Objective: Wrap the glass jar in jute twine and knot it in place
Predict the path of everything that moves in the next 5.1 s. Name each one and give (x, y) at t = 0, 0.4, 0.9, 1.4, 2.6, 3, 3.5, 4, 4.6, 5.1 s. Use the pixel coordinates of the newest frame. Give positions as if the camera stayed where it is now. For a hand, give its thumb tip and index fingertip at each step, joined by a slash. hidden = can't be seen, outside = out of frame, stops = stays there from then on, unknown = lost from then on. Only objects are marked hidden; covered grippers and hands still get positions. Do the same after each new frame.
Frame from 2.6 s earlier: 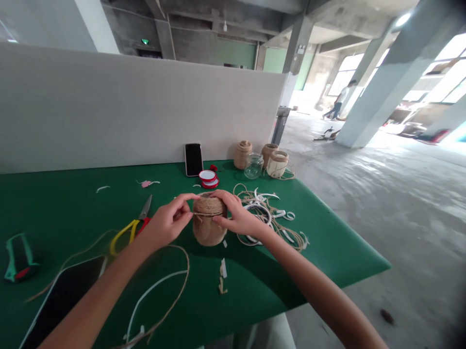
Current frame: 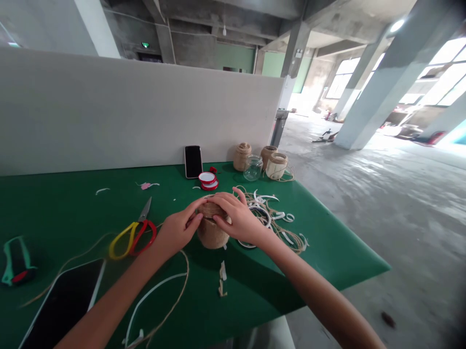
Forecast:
twine-wrapped glass jar: (213, 225) (218, 224) (221, 224) (222, 225) (222, 224) (221, 225) (222, 226) (223, 226) (225, 224) (226, 223)
left hand: (201, 215)/(204, 200) (205, 215)/(209, 199) (211, 214)/(214, 200) (212, 214)/(216, 201) (212, 216)/(215, 203) (212, 217)/(215, 204) (213, 217)/(216, 205) (215, 217)/(216, 203) (208, 218)/(212, 203) (212, 216)/(218, 201)
right hand: (217, 216)/(206, 202) (229, 213)/(217, 203) (233, 214)/(222, 203) (230, 216)/(219, 203) (232, 216)/(225, 201) (240, 217)/(223, 201) (233, 220)/(224, 205) (226, 220)/(216, 204) (234, 218)/(224, 207) (233, 224)/(232, 193)

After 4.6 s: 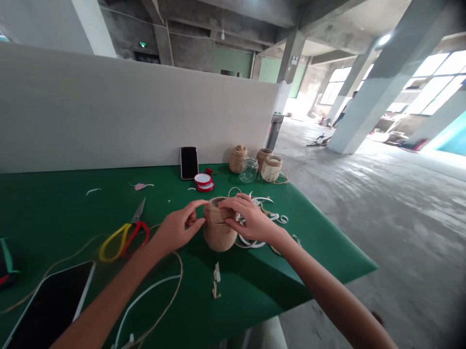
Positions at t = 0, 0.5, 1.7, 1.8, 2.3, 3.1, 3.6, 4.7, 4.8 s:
twine-wrapped glass jar: (220, 225) (221, 224) (207, 223) (205, 223) (208, 217) (209, 218) (211, 219) (215, 214) (216, 214)
left hand: (203, 219)/(207, 204) (207, 217)/(213, 202) (199, 224)/(201, 207) (201, 221)/(202, 205) (200, 209)/(203, 195) (201, 208)/(204, 196) (205, 212)/(206, 197) (211, 211)/(206, 200) (213, 212)/(208, 200)
right hand: (229, 220)/(219, 208) (228, 226)/(227, 195) (211, 228)/(214, 196) (211, 225)/(207, 201) (219, 206)/(208, 197) (221, 207)/(208, 196) (212, 217)/(208, 199) (207, 231)/(234, 190) (207, 227)/(234, 190)

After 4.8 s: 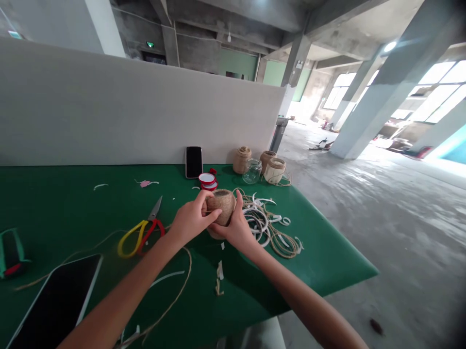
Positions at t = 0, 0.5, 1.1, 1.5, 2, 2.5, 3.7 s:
twine-wrapped glass jar: (221, 213) (219, 214) (217, 217) (217, 222) (215, 226) (219, 225) (221, 225)
long strand of jute twine: (191, 264) (191, 266) (194, 263) (196, 261) (201, 259) stops
left hand: (218, 211)/(213, 199) (215, 212)/(211, 197) (207, 213)/(205, 196) (204, 212)/(204, 197) (202, 212)/(203, 201) (199, 212)/(200, 208) (197, 215)/(196, 223)
right hand: (212, 225)/(239, 190) (213, 224)/(238, 189) (213, 226)/(237, 188) (215, 226)/(233, 193) (221, 228)/(229, 194) (226, 226)/(231, 195) (225, 224)/(231, 201)

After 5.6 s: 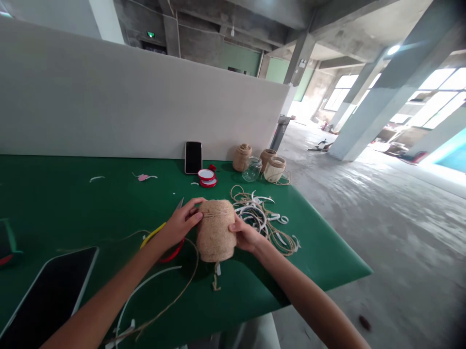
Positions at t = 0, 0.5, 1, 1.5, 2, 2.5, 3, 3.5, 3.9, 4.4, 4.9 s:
scissors with yellow and red handles: (165, 239) (165, 239) (165, 239) (165, 239) (165, 239) (165, 239) (165, 239) (165, 239) (171, 239) (164, 232) (153, 197)
left hand: (204, 212)/(207, 202) (205, 216)/(207, 207) (208, 216)/(208, 207) (204, 218)/(202, 221) (205, 220)/(203, 225) (208, 219)/(206, 212) (212, 219)/(214, 204) (213, 220)/(214, 207) (190, 226)/(184, 229) (162, 232)/(164, 230) (159, 208)/(162, 208)
right hand: (230, 229)/(220, 208) (225, 216)/(222, 206) (219, 228)/(216, 200) (219, 230)/(217, 205) (219, 230)/(218, 205) (220, 230)/(219, 206) (226, 220)/(222, 207) stops

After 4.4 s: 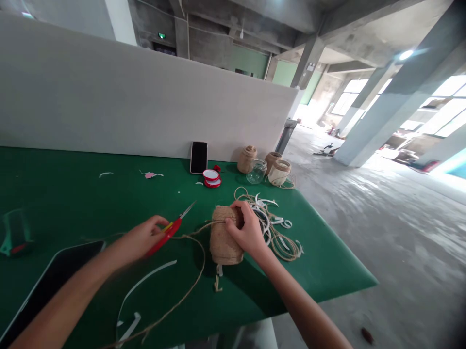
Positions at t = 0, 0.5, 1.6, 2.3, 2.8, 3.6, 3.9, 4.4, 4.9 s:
twine-wrapped glass jar: (226, 235) (224, 236) (227, 238) (232, 235) (235, 234) (236, 236) (233, 239) (227, 244) (223, 242)
scissors with yellow and red handles: (170, 230) (160, 195) (156, 199) stops
long strand of jute twine: (205, 257) (205, 257) (201, 263) (204, 265) (205, 267) (208, 263) (208, 262) (208, 275) (206, 277)
left hand: (167, 229)/(168, 228) (165, 206)/(167, 205) (212, 221)/(215, 207) (220, 226)/(224, 214) (223, 223)/(227, 212) (223, 220)/(225, 209) (219, 220)/(222, 209) (216, 226)/(222, 207) (215, 220)/(217, 213)
right hand: (229, 220)/(230, 209) (228, 221)/(228, 210) (230, 224)/(230, 211) (226, 258)/(256, 211) (229, 245)/(256, 208) (236, 240)/(256, 211) (237, 241)/(252, 213) (240, 249)/(243, 213) (236, 237)/(235, 214)

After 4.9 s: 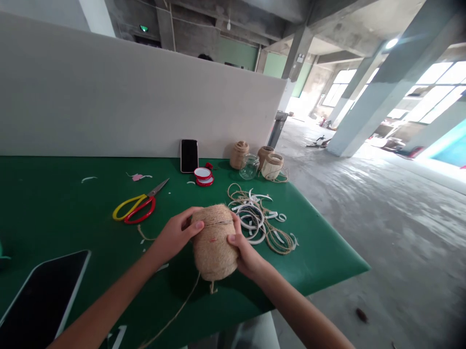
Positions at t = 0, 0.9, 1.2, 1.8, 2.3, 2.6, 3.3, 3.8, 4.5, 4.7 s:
twine-wrapped glass jar: (216, 242) (220, 241) (222, 241) (225, 240) (225, 242) (223, 249) (209, 239) (219, 243) (228, 248) (229, 251)
long strand of jute twine: (197, 280) (195, 278) (195, 274) (196, 273) (200, 268) (200, 285) (203, 286) (203, 285) (194, 269) (197, 268)
left hand: (205, 221)/(208, 212) (217, 233)/(208, 213) (205, 231)/(207, 210) (205, 229)/(207, 212) (207, 227)/(209, 209) (207, 232)/(213, 212) (200, 217)/(203, 215) (211, 233)/(204, 210) (198, 227)/(202, 209) (202, 227)/(205, 208)
right hand: (228, 236)/(227, 212) (210, 261)/(245, 213) (217, 256)/(248, 211) (223, 250)/(250, 212) (229, 251)/(247, 212) (239, 255)/(237, 214) (226, 235)/(223, 219) (219, 246)/(240, 204) (246, 237)/(231, 214) (249, 239)/(225, 219)

